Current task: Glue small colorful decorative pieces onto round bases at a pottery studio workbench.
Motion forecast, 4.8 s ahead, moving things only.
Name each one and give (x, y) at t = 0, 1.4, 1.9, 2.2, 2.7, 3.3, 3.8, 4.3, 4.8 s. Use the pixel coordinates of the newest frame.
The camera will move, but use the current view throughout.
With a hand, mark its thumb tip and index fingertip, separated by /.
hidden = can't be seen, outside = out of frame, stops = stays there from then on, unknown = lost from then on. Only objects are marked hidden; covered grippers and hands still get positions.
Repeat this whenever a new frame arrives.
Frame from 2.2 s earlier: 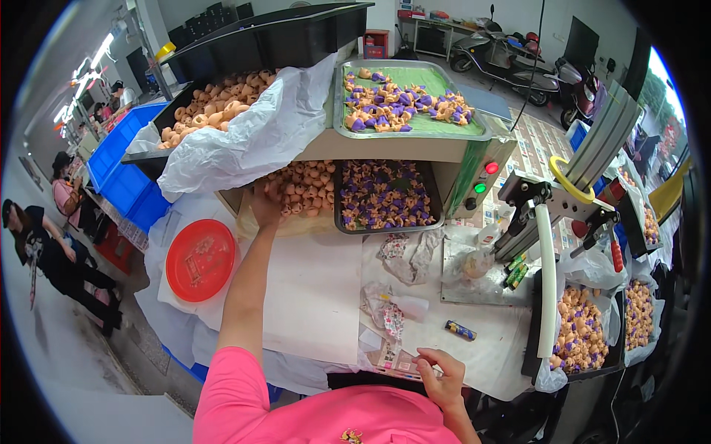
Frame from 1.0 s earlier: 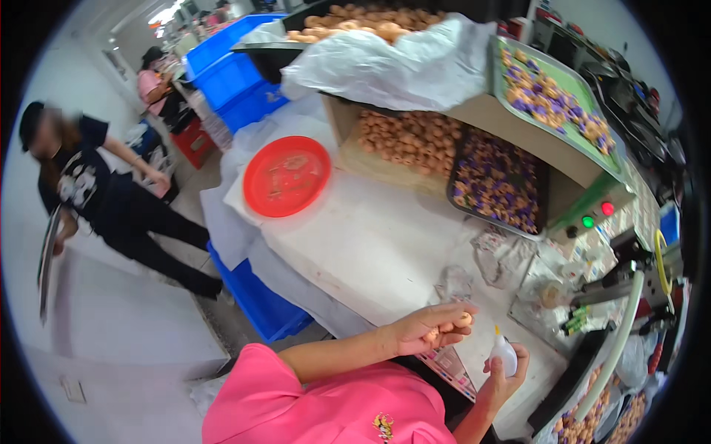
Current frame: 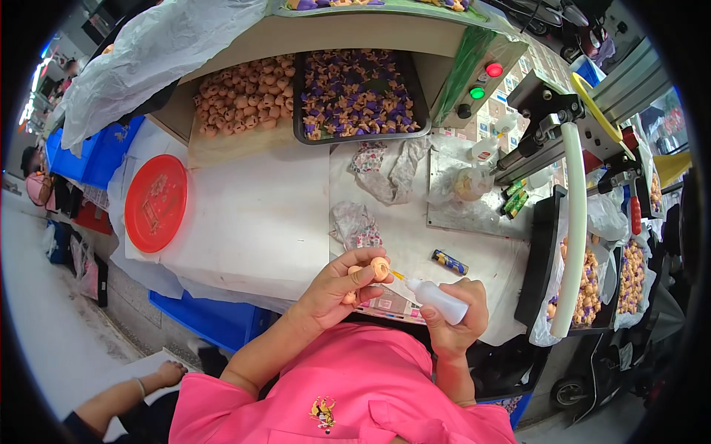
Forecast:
white glue bottle with yellow nozzle: (440, 302) (440, 309) (444, 305) (410, 259) (386, 243) stops
peach doll head: (380, 268) (394, 273) (395, 270) (372, 267) (307, 277) (269, 292) (357, 274) (399, 295) (408, 288)
peach doll head: (354, 271) (369, 276) (371, 274) (349, 274) hidden hidden (332, 278) (372, 292) (382, 285)
peach doll head: (349, 297) (363, 303) (366, 301) (346, 301) (287, 315) (252, 328) (327, 306) (351, 310) (377, 313)
purple and peach doll body: hidden hidden hidden hidden hidden (305, 111) (376, 277) (419, 295) (427, 286)
left hand: (369, 269)/(380, 253) (389, 286)/(388, 261) (390, 283)/(389, 258) (362, 276)/(367, 254) (287, 280)/(308, 264) (252, 293)/(272, 276) (344, 273)/(359, 257) (395, 294)/(400, 279) (402, 287)/(405, 275)
right hand: (418, 307)/(444, 287) (432, 312)/(457, 297) (442, 305)/(462, 293) (412, 265)/(428, 254) (355, 168)/(354, 152) (308, 122)/(310, 115) (375, 285)/(375, 267) (419, 303)/(419, 284) (422, 300)/(424, 275)

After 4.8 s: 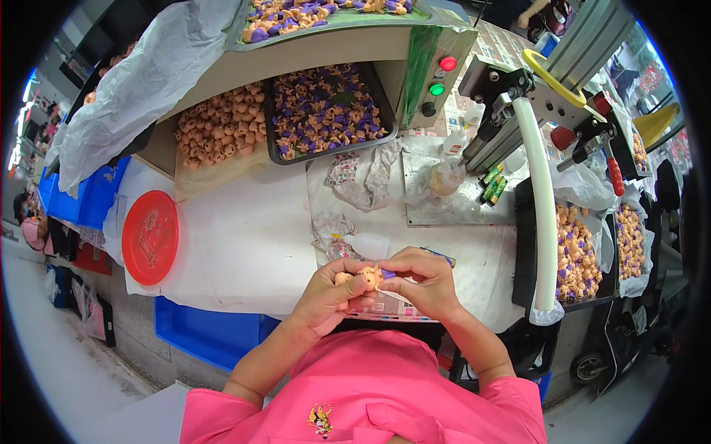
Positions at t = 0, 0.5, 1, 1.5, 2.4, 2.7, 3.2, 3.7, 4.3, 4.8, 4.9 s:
white glue bottle with yellow nozzle: (369, 245) (369, 245) (369, 245) (369, 245) (369, 245) hidden hidden hidden (391, 248) (423, 280) (421, 280)
white press lever handle: (542, 202) (542, 202) (542, 202) (542, 202) (542, 202) (542, 202) (614, 132) (542, 197) stops
peach doll head: (369, 279) (366, 281) (351, 274) (409, 271) (488, 194) (489, 195) hidden hidden hidden hidden hidden
peach doll head: (343, 279) hidden hidden hidden hidden hidden hidden (395, 211) (318, 247) (356, 254) (360, 257)
peach doll head: (342, 305) (342, 313) (331, 306) (387, 302) hidden hidden hidden (387, 241) (305, 283) (334, 291) (337, 294)
purple and peach doll body: (386, 274) (377, 271) (356, 261) (415, 259) hidden hidden hidden hidden hidden hidden hidden
small assembled doll with purple body: hidden (455, 186) (461, 182) (504, 222) hidden hidden hidden hidden hidden hidden hidden
left hand: (360, 278)/(365, 268) (356, 278)/(362, 275) (345, 274)/(349, 266) (403, 271)/(410, 261) (493, 193)/(486, 184) (489, 197)/(485, 191) (487, 202)/(482, 194) (404, 209)/(410, 198) (308, 247)/(323, 231) (347, 255)/(358, 243) (350, 259)/(361, 246)
right hand: (382, 288)/(381, 264) (566, 38)/(562, 10) (465, 187)/(472, 169) (495, 221)/(506, 227) (559, 259)/(562, 250) (570, 228)/(574, 218) unknown

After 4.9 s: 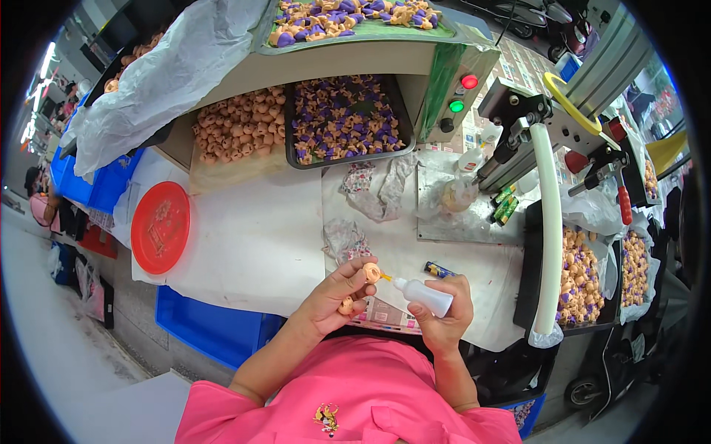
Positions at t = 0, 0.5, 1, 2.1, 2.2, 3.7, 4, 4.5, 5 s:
white glue bottle with yellow nozzle: (427, 296) (429, 299) (429, 305) (427, 284) (421, 278) (370, 258) stops
peach doll head: (371, 272) (374, 274) (378, 274) (355, 272) (351, 272) (300, 272) (333, 287) (349, 303) (368, 302)
peach doll head: (345, 305) (349, 307) (352, 306) (331, 304) (327, 305) (276, 306) (306, 317) (323, 329) (342, 330)
purple and peach doll body: hidden hidden hidden hidden hidden (315, 276) (349, 290) (365, 307) (385, 303)
left hand: (362, 273)/(373, 261) (365, 277)/(375, 263) (369, 281)/(375, 263) (344, 275)/(355, 262) (339, 275)/(351, 263) (286, 275)/(301, 261) (322, 288)/(335, 276) (341, 303)/(350, 292) (364, 301)/(368, 293)
right hand: (403, 306)/(429, 287) (411, 305)/(434, 289) (414, 307)/(436, 292) (404, 282)/(424, 272) (398, 278)/(417, 267) (312, 282)/(310, 263) (346, 297)/(345, 280) (368, 311)/(361, 295) (381, 312)/(382, 292)

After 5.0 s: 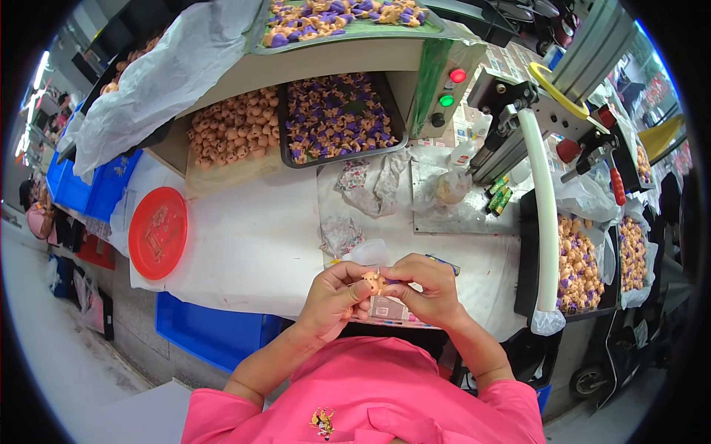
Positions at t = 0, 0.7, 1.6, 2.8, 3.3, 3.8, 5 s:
white press lever handle: (545, 208) (550, 50) (548, 204) stops
peach doll head: hidden (480, 192) (541, 230) (603, 284) hidden hidden hidden
peach doll head: (371, 283) (399, 281) (421, 265) (508, 264) (511, 207) (511, 210) hidden
peach doll head: (347, 314) (374, 313) (400, 299) (492, 292) hidden hidden (305, 232)
purple and peach doll body: hidden (484, 187) (549, 227) (608, 278) hidden hidden hidden
purple and peach doll body: (389, 282) (406, 270) (422, 251) (508, 252) hidden hidden hidden
left hand: (368, 281)/(371, 274) (388, 275)/(398, 272) (416, 264)/(420, 258) (508, 263)/(507, 254) (514, 210)/(507, 203) (511, 214)/(513, 203) (299, 227)/(305, 211)
right hand: (385, 291)/(385, 271) (593, 45)/(581, 27) (533, 232)/(543, 228) (595, 285)/(595, 280) (595, 274)/(604, 264) (620, 197)/(636, 184) (357, 264)/(359, 237)

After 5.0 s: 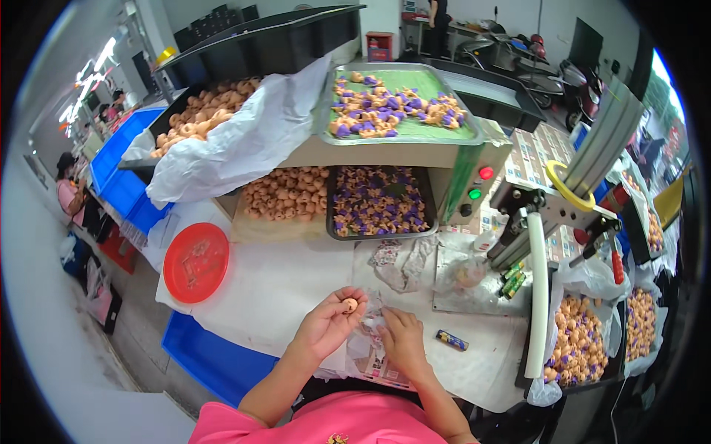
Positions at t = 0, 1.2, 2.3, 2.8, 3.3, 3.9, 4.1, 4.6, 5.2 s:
white glue bottle with yellow nozzle: (377, 327) (416, 349) (421, 360) (420, 362) (421, 360) (384, 322) stops
peach doll head: (350, 305) (366, 319) (375, 321) (377, 322) (374, 321) (331, 320) (316, 321) (290, 329) (295, 329)
left hand: (346, 301)/(352, 291) (359, 319)/(366, 309) (369, 324)/(373, 312) (372, 326)/(374, 312) (368, 324)/(371, 312) (322, 319)/(330, 311) (307, 320)/(314, 312) (281, 329)/(289, 320) (287, 329)/(294, 320)
right hand: (382, 332)/(386, 313) (388, 342)/(406, 328) (401, 345)/(417, 336) (404, 345)/(418, 336) (405, 343)/(418, 334) (368, 313)/(375, 303) (360, 263)/(361, 253) (341, 227)/(336, 221) (352, 210)/(348, 207)

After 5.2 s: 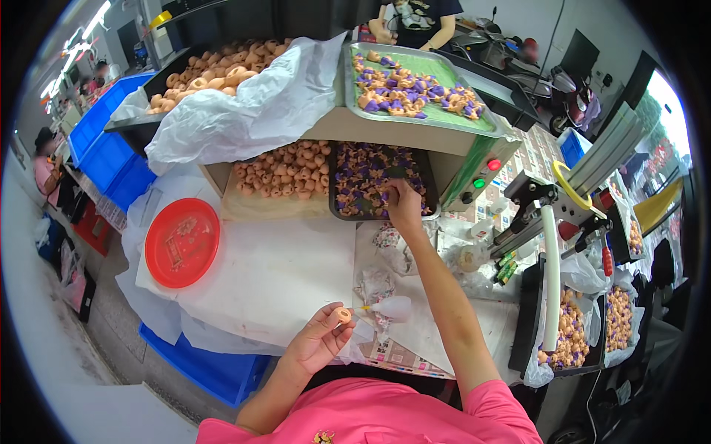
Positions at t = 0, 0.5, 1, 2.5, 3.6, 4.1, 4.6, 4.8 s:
white press lever handle: (553, 277) (553, 277) (553, 277) (553, 277) (581, 161) (540, 151) stops
peach doll head: hidden hidden hidden hidden (497, 265) (497, 265) (539, 291) (580, 310)
peach doll head: (342, 315) (359, 315) (355, 314) (411, 323) (443, 326) (429, 323) (472, 327) (491, 319)
purple and peach doll body: hidden hidden hidden hidden hidden (512, 267) (546, 296) (583, 315)
purple and peach doll body: hidden hidden (371, 200) (423, 321) (449, 319) (434, 315) (477, 320) (495, 313)
left hand: (333, 315)/(339, 305) (350, 315)/(355, 305) (346, 314)/(350, 304) (410, 325)/(412, 315) (439, 326)/(441, 323) (425, 322)/(427, 318) (470, 326)/(471, 322) (490, 318)/(490, 311)
right hand: (393, 189)/(389, 185) (394, 199)/(393, 190) (375, 203)/(371, 196) (420, 329)/(421, 316) (596, 192)/(594, 177) (516, 275)/(517, 266) (544, 298)/(544, 292) (579, 314)/(582, 310)

